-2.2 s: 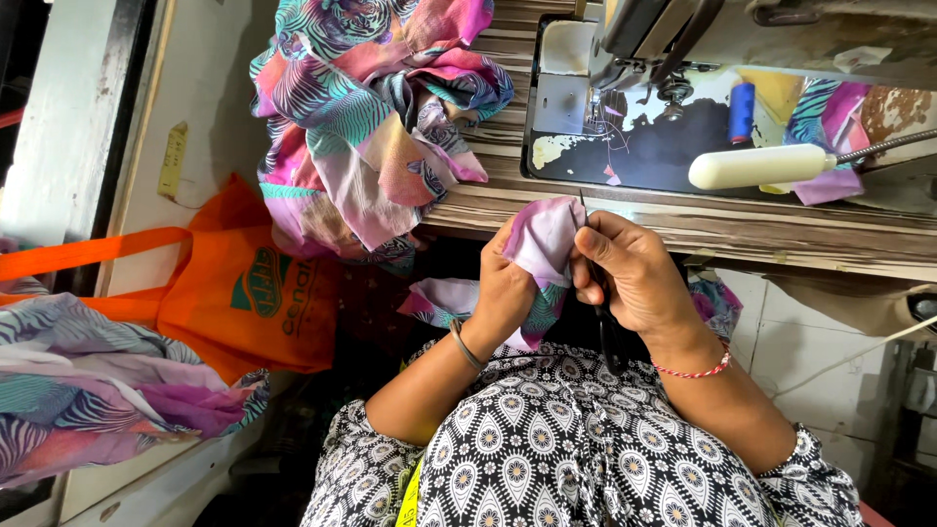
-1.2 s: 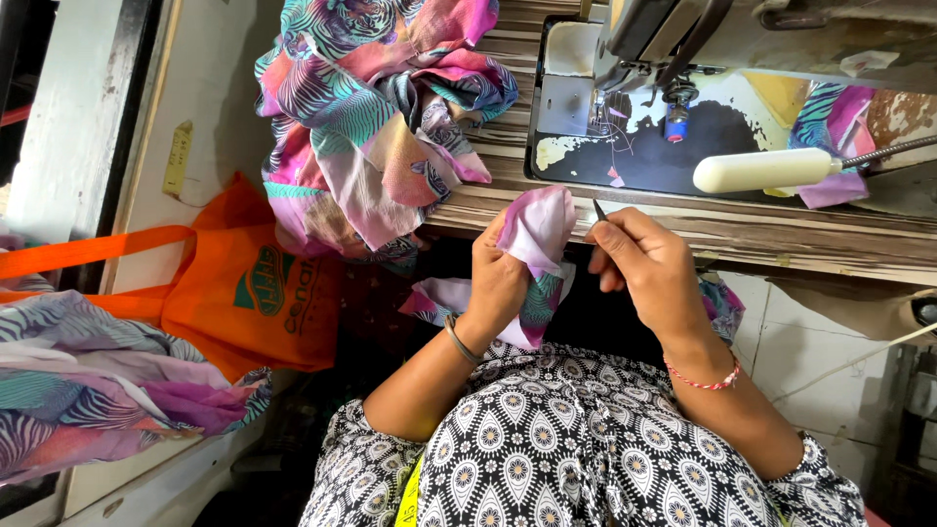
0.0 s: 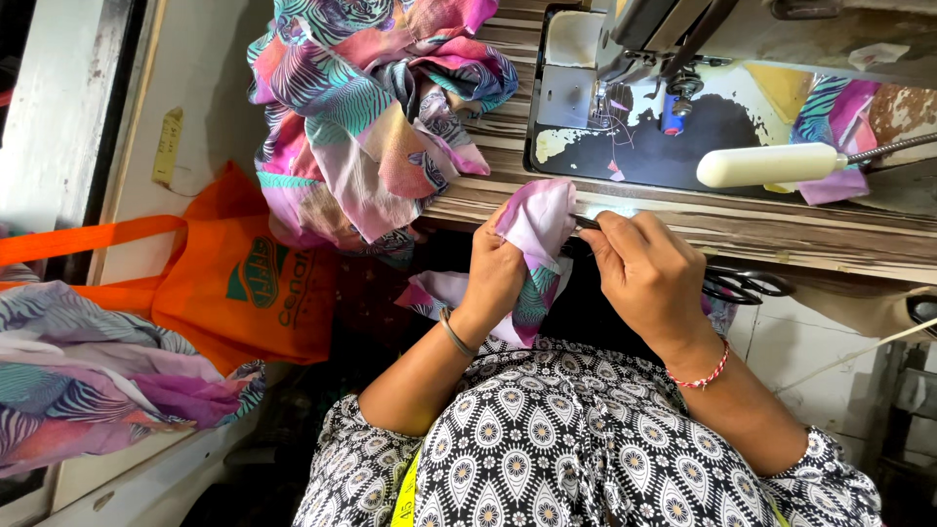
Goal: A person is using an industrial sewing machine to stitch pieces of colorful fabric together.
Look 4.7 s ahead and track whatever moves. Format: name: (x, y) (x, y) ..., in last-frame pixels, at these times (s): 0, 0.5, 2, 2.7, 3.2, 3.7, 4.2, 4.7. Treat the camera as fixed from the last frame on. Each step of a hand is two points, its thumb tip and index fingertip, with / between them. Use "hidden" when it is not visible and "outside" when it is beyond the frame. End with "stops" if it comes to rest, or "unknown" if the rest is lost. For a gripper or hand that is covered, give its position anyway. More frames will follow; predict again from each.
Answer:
pink and teal patterned fabric strip: (533, 263) (536, 262) (534, 240) (548, 295) (561, 303) (546, 299) (554, 300) (506, 269)
black scissors: (703, 274) (757, 199) (734, 163) stops
left hand: (547, 209)/(550, 188) (544, 207)/(548, 185) (535, 218)/(533, 184) (530, 244)/(533, 210) (541, 264)/(548, 244) (517, 239)/(519, 290) (584, 228)/(589, 230) (549, 185)/(551, 167)
right hand: (587, 227)/(600, 221) (654, 130)/(678, 119) (574, 283)/(596, 230) (562, 280)/(566, 267) (579, 261)/(588, 269) (569, 258)/(570, 244) (610, 228)/(610, 212) (607, 220)/(594, 213)

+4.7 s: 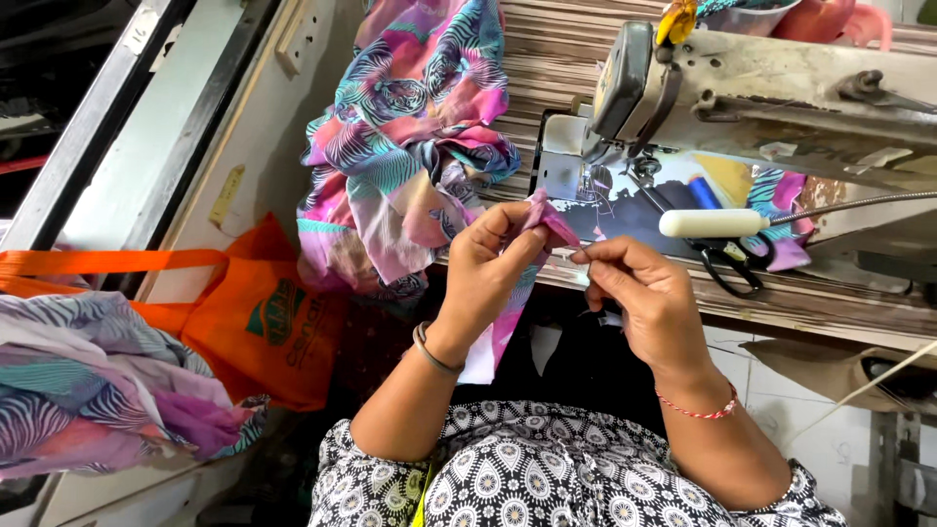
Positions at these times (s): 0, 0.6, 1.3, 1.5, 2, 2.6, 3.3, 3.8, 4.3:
pink and teal patterned fabric strip: (512, 300) (496, 290) (502, 323) (503, 333) (499, 319) (539, 253) (517, 258) (556, 312) (600, 294)
left hand: (549, 232)/(551, 219) (561, 236)/(560, 233) (605, 239)/(596, 229) (619, 240)/(607, 239) (604, 229)/(603, 212) (605, 166)/(604, 141) (323, 55)/(326, 52) (609, 273)/(609, 251) (584, 272)/(588, 266)
right hand: (595, 264)/(585, 258) (638, 281)/(616, 287) (742, 228)/(720, 231) (745, 203)/(729, 203) (714, 202)/(697, 195) (561, 295)/(556, 209) (646, 349)/(640, 335) (631, 320)/(631, 261) (657, 266)/(662, 265)

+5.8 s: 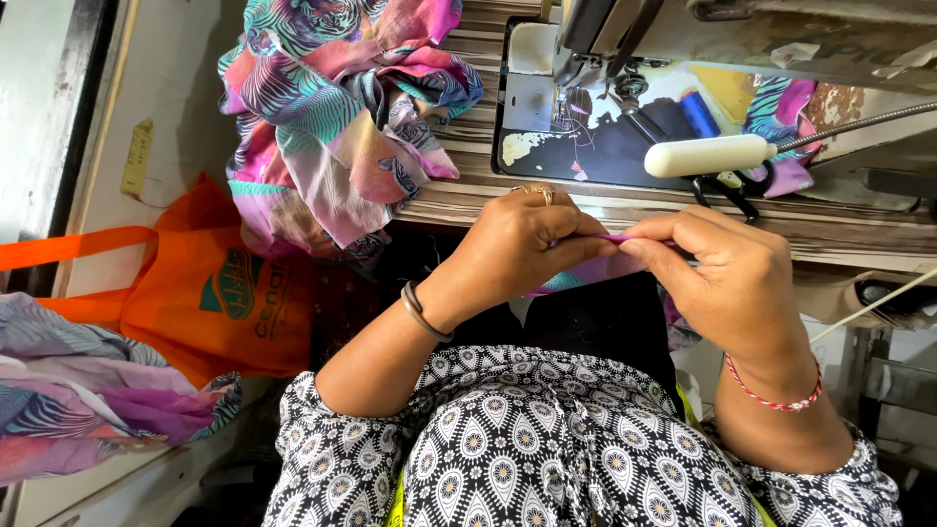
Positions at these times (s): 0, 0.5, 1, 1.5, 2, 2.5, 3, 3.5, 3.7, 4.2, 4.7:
pink and teal patterned fabric strip: (597, 266) (612, 250) (682, 253) (598, 254) (358, 125) (383, 135) (381, 139) (380, 141) (378, 144) (375, 154) (372, 144)
left hand: (608, 251)/(606, 237) (619, 279)/(623, 220) (510, 305)/(514, 283) (345, 301)/(332, 287) (157, 87)/(89, 38) (574, 167)/(559, 143) (558, 149)/(557, 141) (555, 152)/(552, 145) (552, 150)/(549, 146) (547, 159)/(539, 149) (554, 196)/(554, 159)
right hand: (627, 240)/(631, 236) (649, 238)/(651, 235) unknown

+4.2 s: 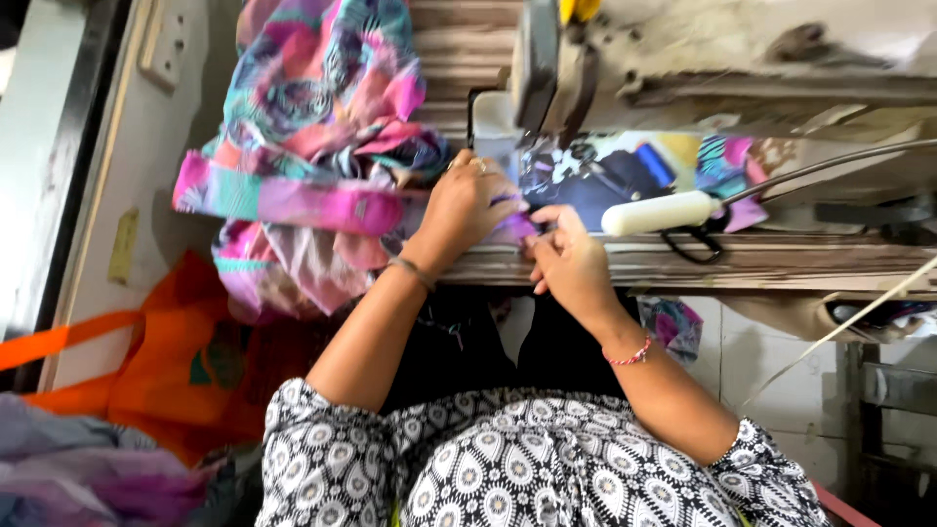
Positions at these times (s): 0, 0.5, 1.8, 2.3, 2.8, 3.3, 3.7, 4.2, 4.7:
pink and teal patterned fabric strip: (356, 209) (352, 201) (359, 193) (361, 190) (359, 189) (363, 196) (360, 194) (363, 188) (363, 184)
left hand: (523, 202)/(515, 192) (532, 239)/(529, 203) (531, 264)/(534, 198) (533, 250)/(535, 189) (534, 262)/(535, 199) (526, 274)/(523, 225) (535, 269)/(536, 208) (535, 267)/(538, 205) (536, 247)/(538, 192)
right hand: (535, 238)/(531, 224) (533, 234)/(526, 226) (568, 175)/(581, 159) (647, 188)/(616, 199) (556, 179)/(563, 173) (497, 182)/(504, 168) (288, 283)/(230, 248) (546, 171)/(564, 164) (622, 172)/(619, 172)

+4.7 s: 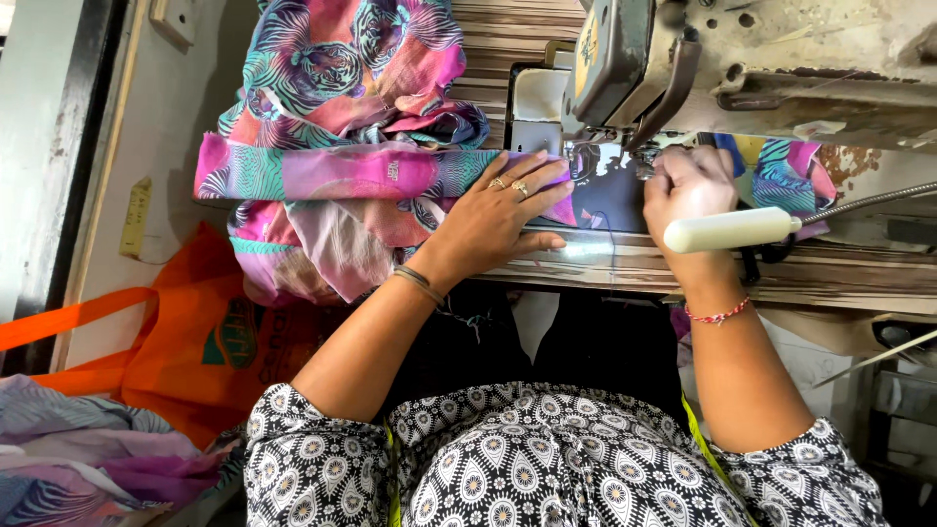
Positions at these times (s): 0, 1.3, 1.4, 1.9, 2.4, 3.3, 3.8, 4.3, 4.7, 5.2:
left hand: (565, 247)/(571, 187) (557, 254)/(574, 187) (559, 250)/(574, 191) (560, 192)/(558, 194) (565, 220)/(558, 200) (568, 225)/(573, 189) (567, 227)/(573, 189) (565, 224)/(572, 187) (562, 222)/(569, 184) (568, 233)/(569, 186)
right hand: (661, 169)/(658, 169) (574, 218)/(580, 216) (572, 219)/(578, 222) (576, 214)/(580, 224) (580, 225)/(574, 226) (582, 231)/(570, 225) unknown

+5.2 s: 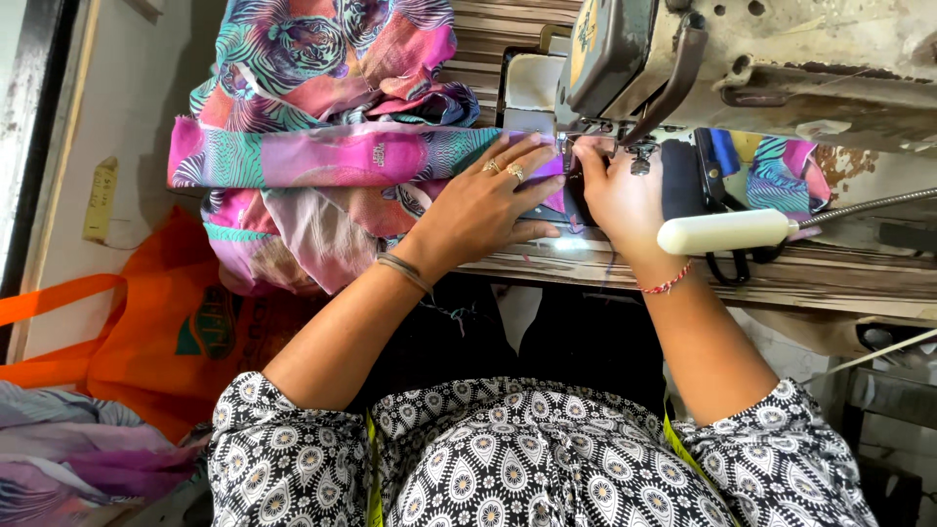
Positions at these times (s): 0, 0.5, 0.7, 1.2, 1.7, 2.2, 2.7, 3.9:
left hand: (560, 231)/(563, 183) (587, 141)/(575, 132) (606, 136)/(589, 123) (594, 143)/(582, 141) (556, 162)/(567, 162) (553, 199)/(559, 178) (562, 206)/(559, 185) (549, 176)/(544, 176)
right hand: (571, 148)/(592, 151) (580, 174)/(582, 180) (582, 166)/(581, 172) (580, 140)/(579, 149) (583, 152)/(583, 153) (691, 191)/(702, 177) (568, 204)/(575, 213) (590, 193)/(594, 207)

